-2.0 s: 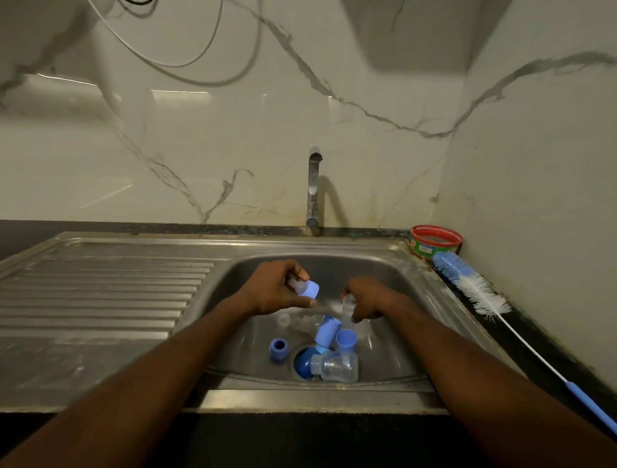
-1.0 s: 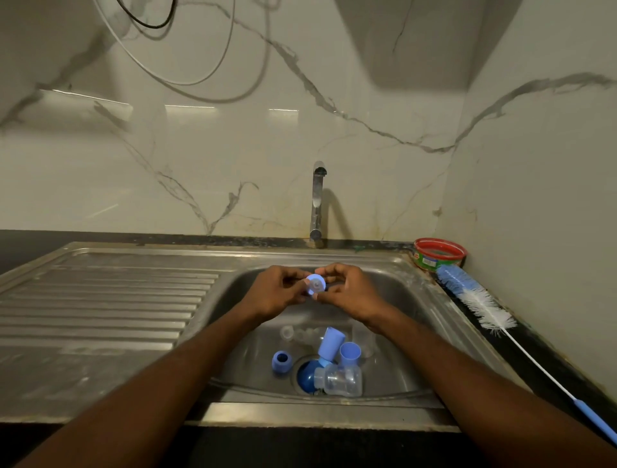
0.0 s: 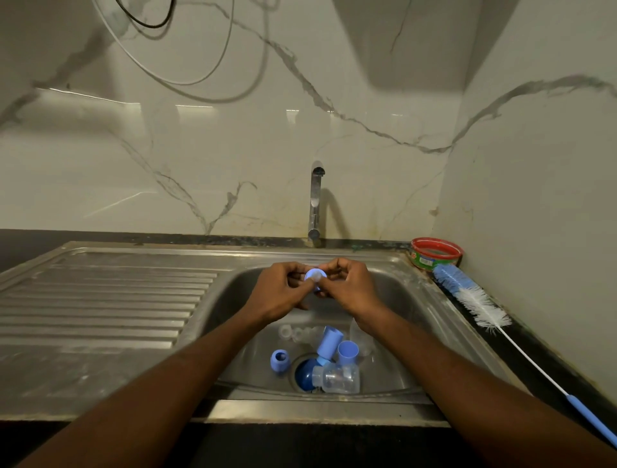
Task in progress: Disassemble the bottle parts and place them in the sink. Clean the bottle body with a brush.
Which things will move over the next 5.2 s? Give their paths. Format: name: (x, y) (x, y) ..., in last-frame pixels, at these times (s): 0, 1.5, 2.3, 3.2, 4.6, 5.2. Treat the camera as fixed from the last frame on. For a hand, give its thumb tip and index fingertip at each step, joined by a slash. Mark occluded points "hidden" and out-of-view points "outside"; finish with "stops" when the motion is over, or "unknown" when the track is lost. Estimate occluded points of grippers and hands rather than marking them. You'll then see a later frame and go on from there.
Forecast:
blue screw ring: (315, 278) (326, 284) (330, 297) (317, 300) (250, 384) (250, 384)
left hand: (319, 274)/(315, 273) (319, 290)/(335, 279) (332, 309)/(333, 283) (317, 309)/(314, 288) (293, 285)/(290, 276) (321, 332)/(333, 314)
right hand: (312, 276)/(317, 272) (320, 288)/(323, 271) (333, 300)/(332, 290) (313, 302)/(323, 291) (332, 308)/(341, 307) (372, 287)/(369, 274)

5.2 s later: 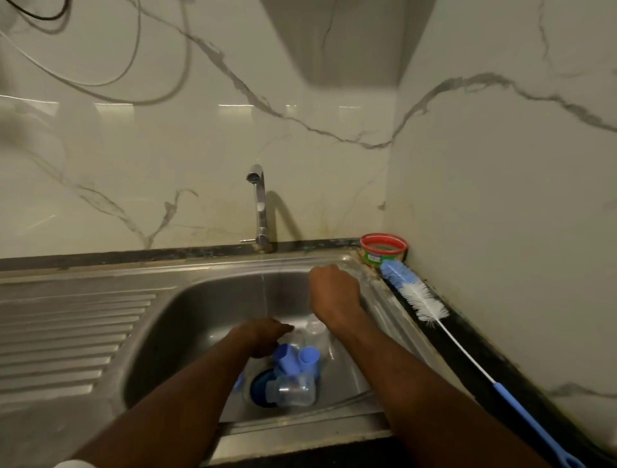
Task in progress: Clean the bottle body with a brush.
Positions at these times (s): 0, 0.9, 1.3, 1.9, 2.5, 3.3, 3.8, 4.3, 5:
clear baby bottle body: (294, 338) (267, 280) (270, 270) (262, 268) (267, 273) (254, 266) (260, 270) (256, 263) (261, 261)
blue and white bottle brush: (427, 306) (421, 303) (418, 291) (303, 263) (295, 264) (291, 269) (293, 264) (296, 264) (298, 266)
left hand: (276, 341)/(288, 320) (276, 291)/(261, 266) (278, 280)/(264, 259) (269, 277)/(260, 260) (272, 280)/(265, 260) (261, 269)/(252, 268) (271, 272)/(257, 265) (265, 267)/(240, 260) (254, 261)/(260, 263)
right hand: (319, 291)/(317, 278) (409, 276)/(417, 270) (382, 283)/(403, 279) (289, 267)/(302, 257) (287, 264)/(293, 249) (282, 265)/(295, 256) (287, 273)/(290, 251) (291, 265)/(295, 249) (294, 269)/(297, 255)

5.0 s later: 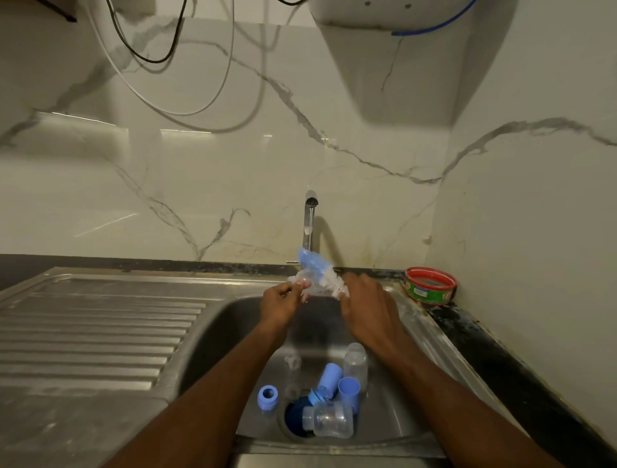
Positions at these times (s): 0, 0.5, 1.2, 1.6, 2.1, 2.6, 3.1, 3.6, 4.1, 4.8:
clear baby bottle body: (308, 283) (313, 282) (320, 284) (321, 284) (324, 283) (318, 282) (318, 285) (308, 279) (305, 275) (307, 285)
blue and white bottle brush: (347, 291) (347, 288) (355, 288) (358, 286) (361, 283) (357, 283) (355, 288) (340, 284) (330, 286) (334, 281)
left hand: (303, 282)/(307, 284) (308, 284)/(312, 285) (320, 291)/(309, 281) (327, 292)/(324, 280) (325, 297)/(330, 279) (312, 310)/(318, 292) (313, 285)/(308, 280) (292, 275)/(296, 282) (299, 296)/(304, 297) (300, 273)/(310, 282)
right hand: (343, 294)/(345, 281) (340, 291)/(343, 280) (355, 286)/(357, 283) (352, 282)/(359, 278) (356, 275)/(365, 272) (350, 277)/(358, 275) (355, 282)/(359, 290) (337, 284)/(341, 280) (335, 286)/(336, 281) (332, 277)/(335, 275)

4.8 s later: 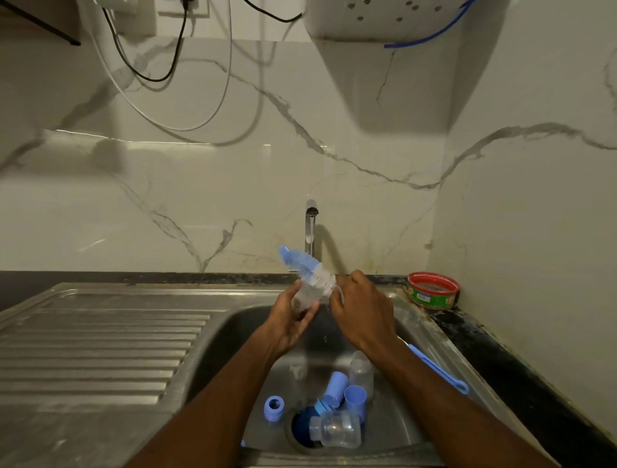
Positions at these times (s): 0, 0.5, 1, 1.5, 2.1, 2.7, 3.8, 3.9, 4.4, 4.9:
clear baby bottle body: (309, 293) (303, 288) (292, 288) (307, 275) (307, 288) (302, 297) (314, 291) (316, 290) (318, 293) (327, 298)
blue and white bottle brush: (336, 290) (340, 284) (339, 292) (318, 300) (353, 280) (340, 302) (348, 286) (353, 286) (358, 288) (360, 296)
left hand: (302, 282)/(313, 290) (296, 277)/(307, 287) (286, 278)/(295, 280) (286, 272)/(307, 272) (287, 272)/(317, 282) (280, 281)/(305, 285) (293, 278)/(315, 287) (302, 282)/(316, 288) (293, 278)/(319, 285) (320, 288)/(325, 285)
right hand: (334, 285)/(338, 284) (337, 281)/(343, 276) (329, 289)/(336, 287) (312, 296)/(321, 299) (349, 276)/(354, 270) (337, 296)/(337, 291) (350, 286)/(356, 283) (354, 285)/(359, 282) (360, 288)/(364, 282) (361, 297)/(364, 288)

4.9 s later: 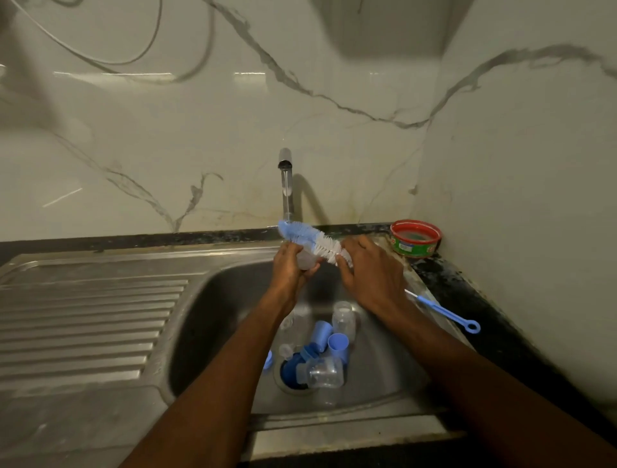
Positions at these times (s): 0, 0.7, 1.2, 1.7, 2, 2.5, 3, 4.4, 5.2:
clear baby bottle body: (308, 257) (311, 251) (319, 250) (303, 258) (322, 260) (304, 254) (310, 257) (294, 253) (290, 260)
blue and white bottle brush: (340, 255) (345, 247) (358, 243) (349, 258) (351, 247) (345, 251) (342, 249) (329, 248) (340, 258)
left hand: (300, 247)/(305, 242) (304, 249)/(309, 238) (322, 262)/(307, 235) (322, 268)/(302, 237) (338, 273)/(316, 238) (316, 254)/(302, 229) (310, 258)/(307, 235) (282, 224)/(297, 239) (310, 265)/(293, 247)
right hand: (342, 256)/(345, 245) (345, 247)/(350, 235) (353, 245)/(360, 231) (340, 256)/(346, 253) (342, 243)/(349, 236) (336, 247)/(341, 234) (333, 246)/(337, 241) (330, 250)/(334, 240) (337, 254)/(340, 244)

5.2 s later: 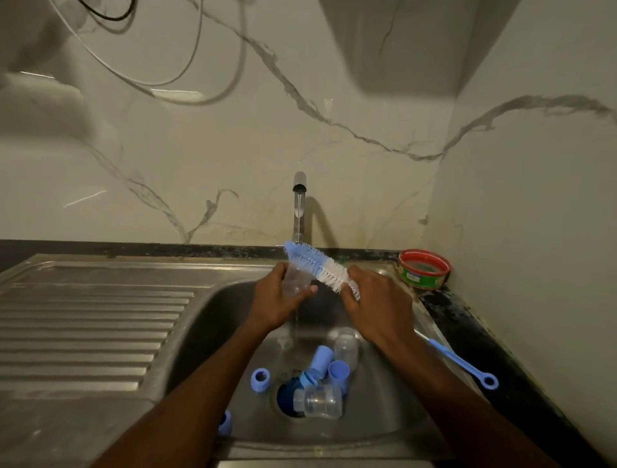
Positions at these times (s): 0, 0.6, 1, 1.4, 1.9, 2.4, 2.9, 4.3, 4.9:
clear baby bottle body: (297, 281) (320, 289) (316, 285) (322, 288) (317, 285) (302, 275) (302, 275) (314, 298) (304, 299)
blue and white bottle brush: (347, 284) (341, 274) (340, 273) (339, 276) (340, 272) (342, 278) (341, 278) (336, 283) (332, 282)
left hand: (316, 288)/(301, 268) (329, 300)/(321, 273) (326, 293)/(312, 267) (330, 299)/(320, 271) (327, 296)/(316, 265) (313, 281)/(296, 259) (312, 284)/(296, 262) (322, 302)/(314, 289) (313, 298)/(308, 285)
right hand: (344, 279)/(348, 269) (341, 279)/(345, 268) (342, 277)/(347, 265) (339, 273)/(343, 265) (341, 272)/(347, 265) (345, 276)/(349, 266) (344, 279)/(348, 267) (338, 281)/(341, 269) (334, 281)/(335, 268)

